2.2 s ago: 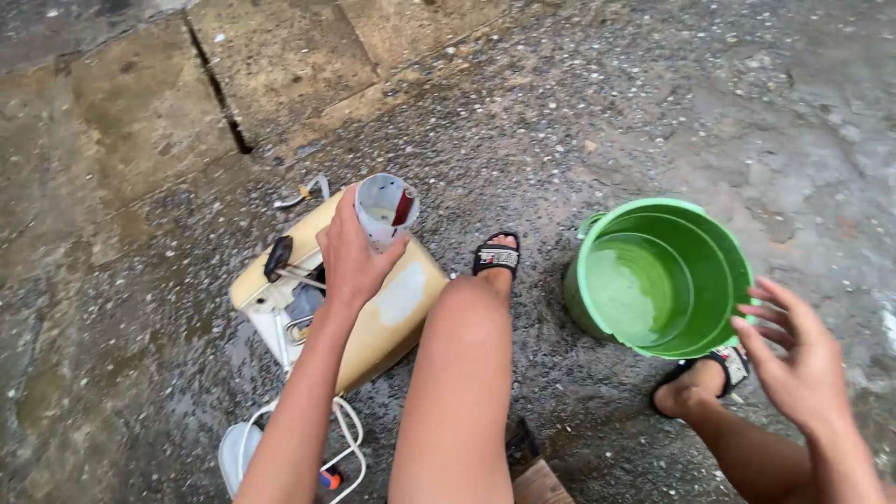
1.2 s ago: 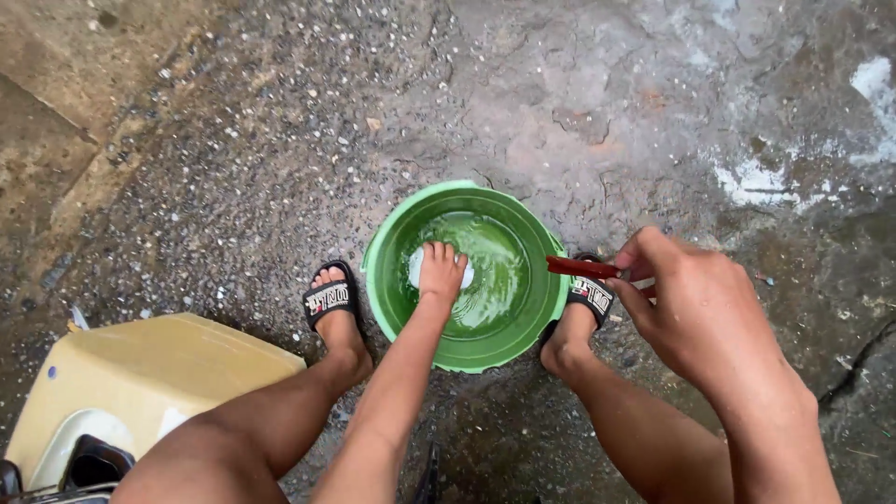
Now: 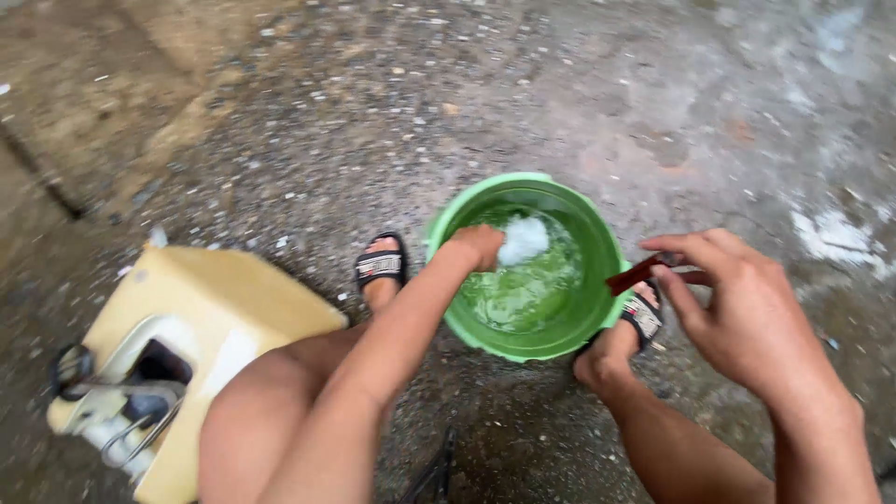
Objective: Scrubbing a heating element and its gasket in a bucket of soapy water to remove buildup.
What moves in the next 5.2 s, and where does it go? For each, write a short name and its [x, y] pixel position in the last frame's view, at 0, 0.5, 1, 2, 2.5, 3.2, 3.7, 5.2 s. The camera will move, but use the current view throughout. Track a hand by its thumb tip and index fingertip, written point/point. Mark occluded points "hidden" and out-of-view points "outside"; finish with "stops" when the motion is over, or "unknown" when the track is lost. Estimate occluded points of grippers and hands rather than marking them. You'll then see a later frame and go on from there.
white plastic cup: [522, 239] [533, 257] stops
red sandpaper roll: [637, 273] [617, 249] [606, 235] [683, 274] [708, 266] [751, 255] [772, 259] [819, 256]
metal heating element: [133, 399] [133, 399] [143, 398] [530, 240] [580, 284] [601, 291] [631, 298] [517, 298]
black rubber gasket: [71, 370] [71, 370] [87, 393] [612, 220] [645, 255] [662, 258] [680, 254] [746, 273]
left hand: [486, 266]/[489, 253] [135, 329]/[87, 288] [164, 388]/[171, 404] [539, 265]/[526, 258] [572, 304]/[558, 296] [578, 312]/[564, 313] [595, 315]/[597, 316] [503, 314]/[494, 310]

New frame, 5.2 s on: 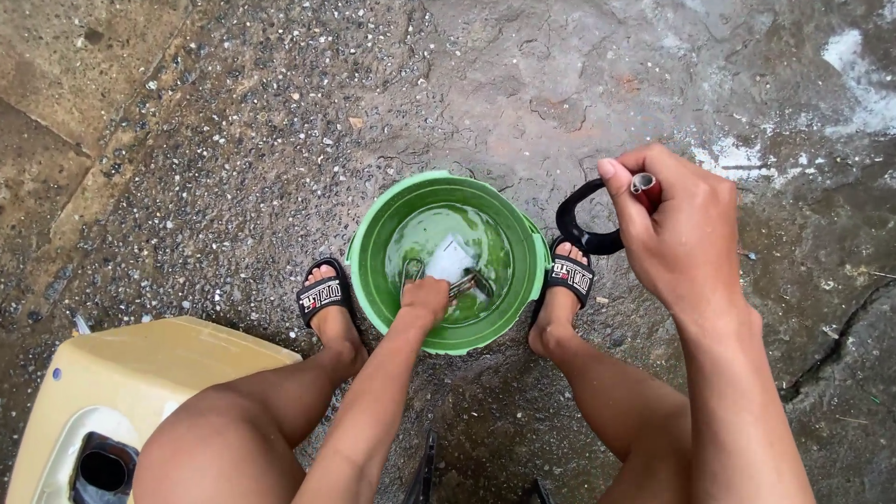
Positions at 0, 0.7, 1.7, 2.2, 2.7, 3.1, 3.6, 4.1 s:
red sandpaper roll: [645, 190] hidden [494, 213] [592, 219] [485, 229] [487, 212] [457, 221] [423, 219]
metal heating element: [448, 284] hidden [322, 450] stops
black rubber gasket: [594, 218] [475, 274] [468, 243] [454, 163] [419, 182] [444, 178] [400, 205] [389, 216]
left hand: [444, 302]/[436, 300] [404, 267]/[410, 270] [400, 249]/[406, 202] [427, 209]/[433, 193] [436, 209]/[448, 185] [438, 222]/[440, 149] [390, 175]/[432, 174] [351, 164]/[413, 163]
right hand: [606, 167]/[613, 179] [479, 272]/[481, 267] [472, 209]/[458, 218] [569, 177]/[524, 184] [482, 245]/[489, 189] [470, 200]/[465, 171] [435, 215]/[428, 203] [433, 210]/[418, 207]

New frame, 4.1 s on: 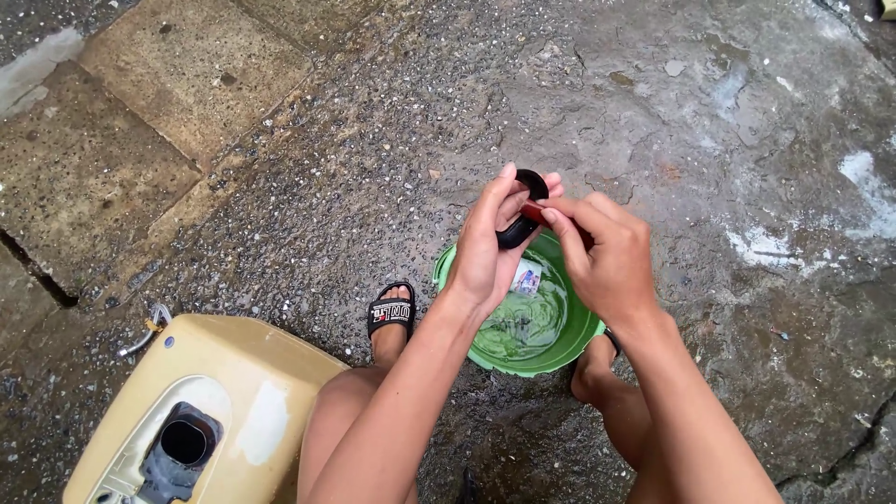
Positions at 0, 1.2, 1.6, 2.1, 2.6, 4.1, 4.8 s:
left hand: [506, 167]/[539, 175] [495, 178]/[552, 164] [505, 187]/[551, 164] [507, 199]/[542, 160] [505, 202]/[541, 157] [532, 197]/[558, 159] [534, 194]/[555, 160]
right hand: [549, 209]/[538, 206] [531, 220]/[524, 216] [527, 233]/[519, 233] [518, 242]/[510, 237] [536, 225]/[529, 219] [517, 234]/[517, 232] [529, 232]/[530, 230]

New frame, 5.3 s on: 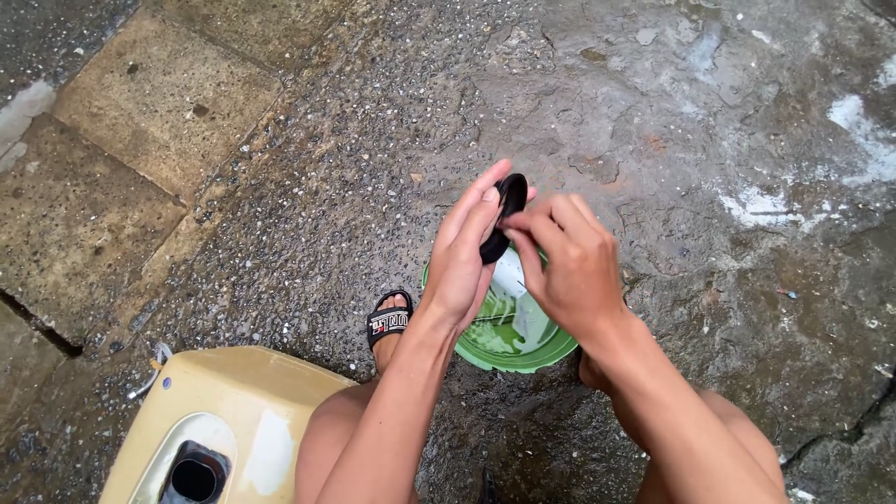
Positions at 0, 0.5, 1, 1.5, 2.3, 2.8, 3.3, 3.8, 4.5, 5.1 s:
red sandpaper roll: hidden hidden [556, 211] [529, 238] [508, 231] hidden hidden hidden [571, 254] [531, 239]
black rubber gasket: [503, 217] [507, 221] [507, 227] [498, 235] [499, 239] [496, 240] [498, 245] [498, 234] [490, 227] [514, 199]
left hand: [493, 199]/[508, 166] [498, 200]/[510, 167] [489, 200]/[501, 174] [473, 196]/[498, 177] [478, 199]/[502, 188] [474, 199]/[503, 192] [474, 206]/[504, 201] [473, 194]/[506, 189] [443, 173]/[478, 171] [458, 186]/[503, 190]
right hand: [512, 227]/[511, 225] [529, 198]/[527, 195] [531, 197]/[529, 194] [513, 225]/[517, 220] [507, 237]/[510, 237] [505, 229]/[508, 228] [502, 224]/[504, 224] [503, 213]/[505, 212] [576, 221]/[566, 214] [531, 225]/[530, 215]

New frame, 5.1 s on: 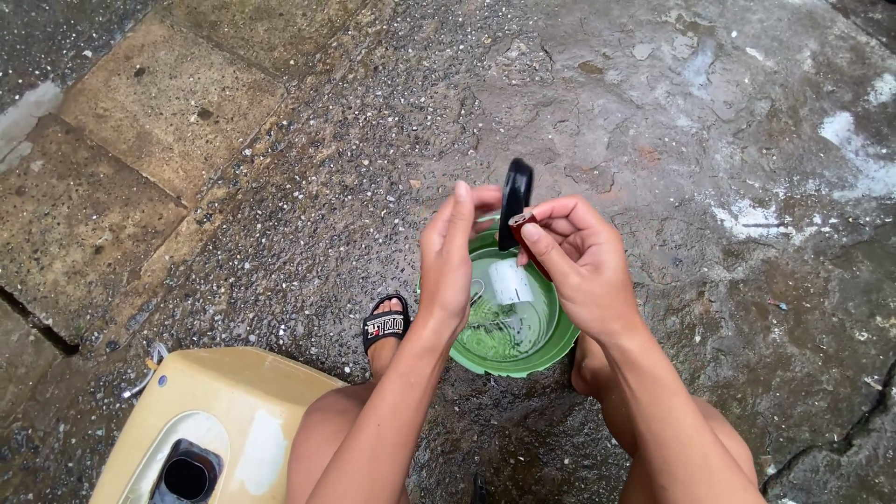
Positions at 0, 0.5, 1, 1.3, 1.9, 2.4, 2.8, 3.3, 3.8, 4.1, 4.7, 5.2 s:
red sandpaper roll: [531, 242] [567, 219] [574, 217] [581, 224] [598, 207] [588, 216] [581, 216] [554, 226] [530, 225] [518, 212] [536, 224] [513, 215]
black rubber gasket: [515, 203] [507, 199] [519, 222] [519, 226] [545, 207] [526, 208] [537, 190] [492, 186] [479, 195] [483, 191] [494, 182] [472, 195]
left hand: [462, 188]/[505, 194] [479, 190]/[503, 173] [485, 201]/[509, 189] [492, 202]/[512, 191] [509, 220]/[523, 197] [492, 203]/[494, 187] [468, 197]/[487, 188] [474, 190]/[490, 183] [458, 185]/[500, 189] [465, 182]/[494, 189] [507, 206]/[485, 180] [498, 208]/[474, 179]
right hand: [531, 229]/[530, 219] [576, 206]/[572, 195] [549, 213]/[545, 197] [536, 224]/[549, 209] [578, 188]/[594, 186] [561, 198]/[576, 193] [559, 204]/[565, 203] [548, 221]/[528, 197] [535, 210]/[524, 200] [515, 218]/[514, 201] [503, 230]/[533, 202] [523, 216]/[531, 192]

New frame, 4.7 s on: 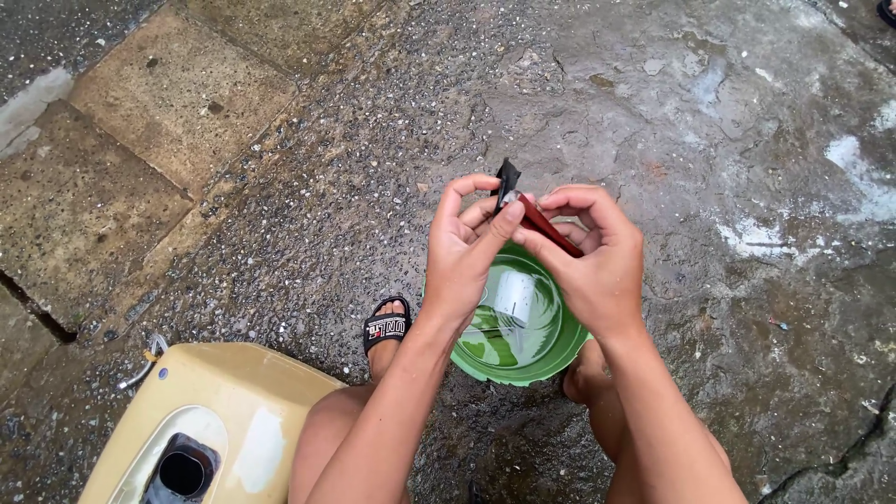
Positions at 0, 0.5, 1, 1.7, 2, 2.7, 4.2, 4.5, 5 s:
red sandpaper roll: [546, 227] [523, 217] [533, 218] [540, 200] [546, 195] [552, 199] [530, 247] stops
black rubber gasket: [505, 183] [483, 196] [491, 203] [485, 197] [492, 197] [507, 241] [510, 215] [518, 207] [518, 209]
left hand: [518, 208]/[496, 181] [508, 210]/[485, 180] [516, 218]/[487, 175] [528, 226]/[531, 205] [507, 213]/[513, 182] [537, 239]/[524, 220] [524, 233]/[531, 223] [529, 233]/[533, 214] [533, 242]/[532, 220]
right hand: [512, 232]/[543, 205] [533, 219]/[541, 195] [561, 206]/[563, 170] [550, 215]/[576, 186] [580, 205]/[558, 184] [581, 197]/[575, 176] [549, 231]/[541, 223] [556, 232]/[547, 220] [551, 248]/[552, 219]

